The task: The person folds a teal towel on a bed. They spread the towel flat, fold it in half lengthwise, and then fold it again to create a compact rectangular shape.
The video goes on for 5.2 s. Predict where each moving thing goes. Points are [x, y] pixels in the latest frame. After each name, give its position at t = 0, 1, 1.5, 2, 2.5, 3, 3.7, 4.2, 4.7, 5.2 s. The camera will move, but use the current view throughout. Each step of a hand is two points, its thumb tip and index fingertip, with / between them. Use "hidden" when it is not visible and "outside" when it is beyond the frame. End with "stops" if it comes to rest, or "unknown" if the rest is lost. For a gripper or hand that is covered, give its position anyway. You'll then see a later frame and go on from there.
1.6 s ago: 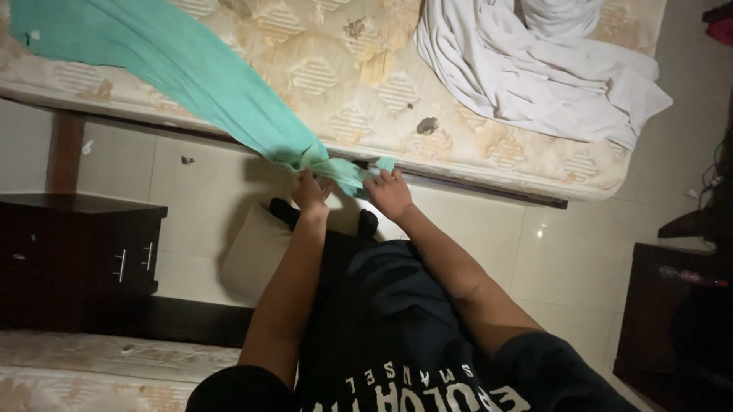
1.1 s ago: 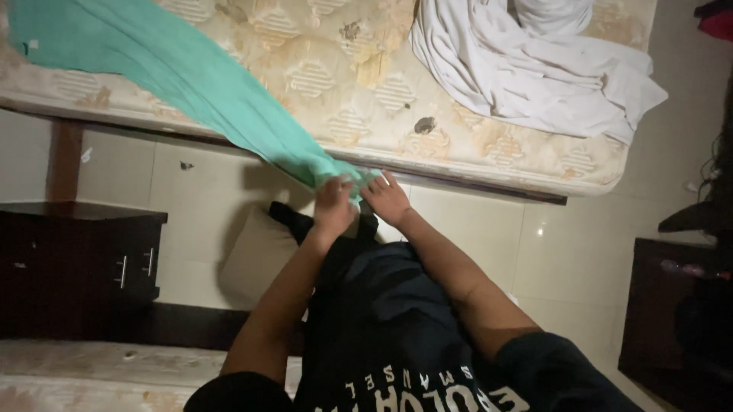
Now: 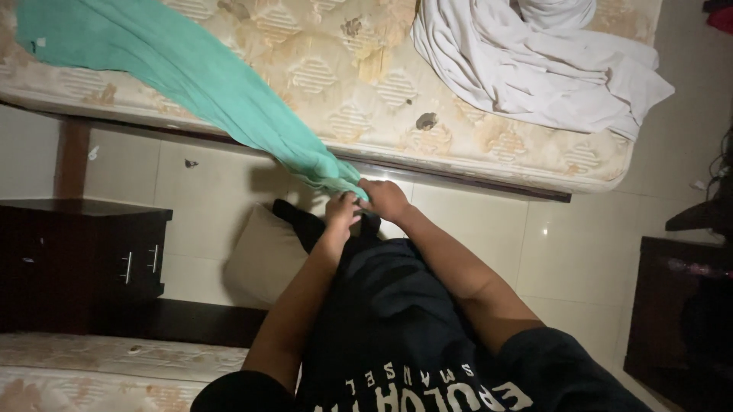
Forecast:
teal towel: [212, 78] [201, 98] [208, 100] [214, 99] [222, 98] [203, 100] [203, 101] [271, 129] [303, 141] [298, 139]
left hand: [354, 193]/[354, 196] [337, 205]/[325, 202] [338, 206]/[330, 199] [335, 200]/[330, 198] [345, 200]/[335, 199] [331, 199]/[336, 198] [337, 217]/[331, 210] [389, 236]/[387, 229] [418, 238]/[432, 247] [433, 217]/[425, 221]
right hand: [360, 202]/[363, 191] [350, 218]/[333, 204] [346, 209]/[339, 192] [362, 213]/[349, 198] [356, 221]/[354, 215] [352, 217]/[344, 210] [352, 208]/[349, 207] [388, 225]/[391, 220] [417, 247]/[415, 230] [447, 240]/[440, 234]

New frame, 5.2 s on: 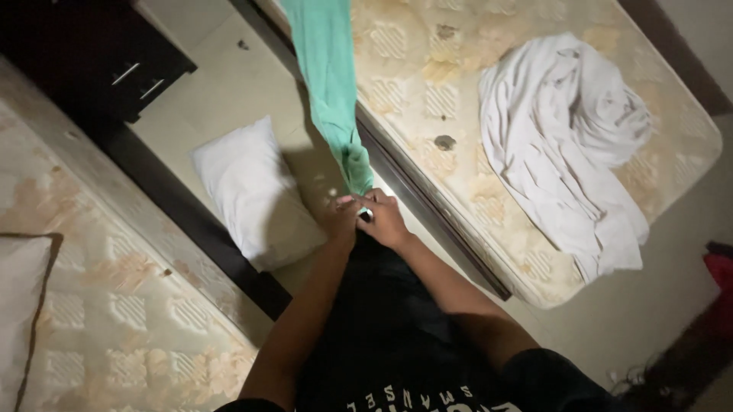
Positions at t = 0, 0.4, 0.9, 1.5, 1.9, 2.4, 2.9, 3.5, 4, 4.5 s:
teal towel: [323, 40] [312, 22] [308, 34] [315, 41] [322, 44] [335, 48] [340, 50] [319, 59] [308, 64] [335, 82]
left hand: [360, 206]/[352, 206] [382, 191]/[373, 187] [382, 183]/[376, 191] [360, 184]/[361, 189] [353, 190]/[356, 192] [352, 183]/[348, 190] [349, 183]/[350, 185] [359, 197]/[357, 199] [398, 186]/[398, 193] [432, 228]/[434, 235]
right hand: [356, 220]/[355, 211] [378, 192]/[379, 194] [383, 203]/[389, 194] [401, 189]/[389, 192] [372, 197]/[374, 183] [395, 189]/[400, 186] [425, 177]/[427, 172] [454, 115]/[448, 103] [468, 105]/[463, 84] [500, 165]/[499, 157]

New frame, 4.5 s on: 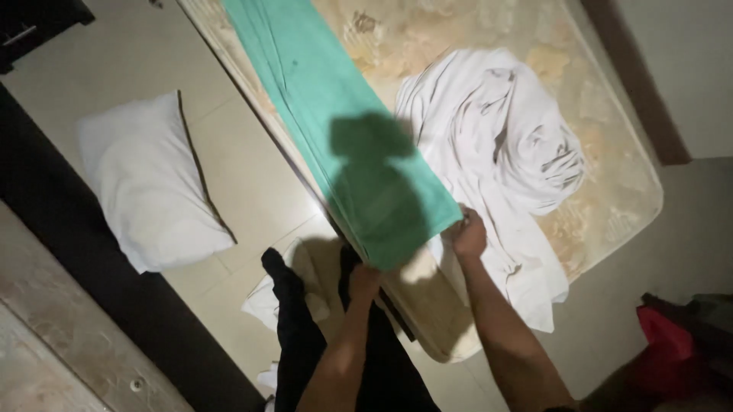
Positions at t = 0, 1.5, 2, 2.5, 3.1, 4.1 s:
teal towel: [309, 80] [329, 64] [356, 56] [356, 56] [356, 56] outside
left hand: [376, 270]/[376, 279] [330, 216]/[331, 232] [273, 165]/[282, 175] outside/[161, 4] outside outside
right hand: [460, 220]/[462, 211] [362, 258]/[365, 254] [359, 216]/[363, 208] [207, 16]/outside outside outside

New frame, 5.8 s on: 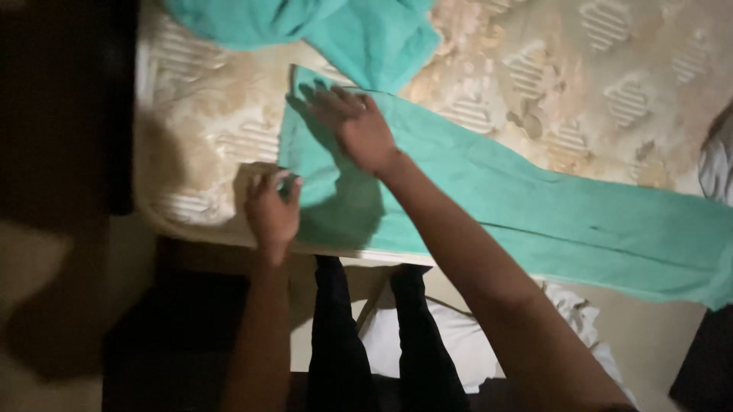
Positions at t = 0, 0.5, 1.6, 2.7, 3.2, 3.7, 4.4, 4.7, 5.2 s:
teal towel: [510, 217] [470, 195] [499, 209] [524, 227] [537, 217] [503, 203] [517, 210] [525, 198] [511, 211]
crumpled teal towel: [321, 23] [321, 23] [321, 23] [321, 23] [321, 23] [275, 7] outside stops
left hand: [298, 181]/[284, 174] [238, 167]/[237, 165] [256, 198]/[235, 190] [459, 166]/[476, 152] [313, 84]/[317, 71] [306, 77]/[305, 69] [315, 64]/[311, 61] [319, 55]/[314, 43] [465, 151]/[474, 131]
right hand: [334, 124]/[303, 102] [297, 43]/[294, 32] [359, 249]/[370, 212] [526, 217]/[538, 194] [422, 124]/[418, 120] [355, 69]/[353, 40] [367, 73]/[369, 73] [389, 92]/[401, 81] [502, 157]/[509, 145]

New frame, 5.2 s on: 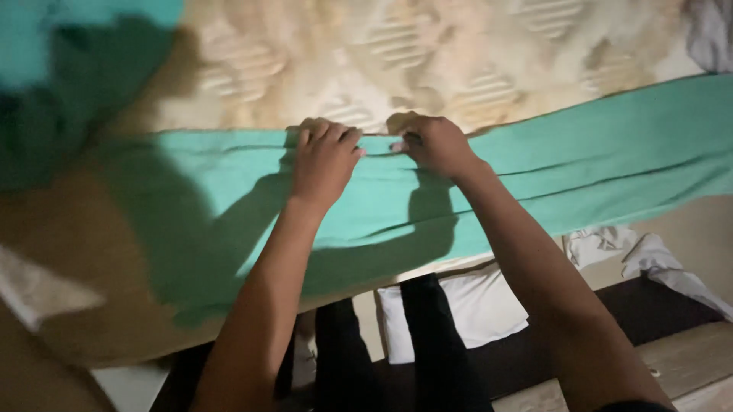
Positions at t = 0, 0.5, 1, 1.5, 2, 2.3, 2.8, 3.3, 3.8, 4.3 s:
teal towel: [429, 200] [464, 223] [467, 210] [436, 197] [431, 194] [430, 190] [425, 189] [421, 208] [438, 217] [459, 213]
left hand: [361, 155]/[360, 132] [421, 159]/[414, 144] [401, 155]/[387, 152] [261, 124]/[268, 118] [208, 138]/[202, 136] [171, 135]/[159, 137] [141, 141]/[120, 127] [404, 211]/[402, 174] [526, 214]/[530, 177] [576, 199]/[590, 161]
right hand: [397, 149]/[400, 133] [523, 150]/[526, 144] [507, 149]/[521, 119] [357, 174]/[348, 143] [267, 143]/[262, 134] [239, 136]/[243, 110] [261, 138]/[258, 111] [432, 172]/[449, 137] [539, 182]/[564, 151] [577, 194]/[590, 163]

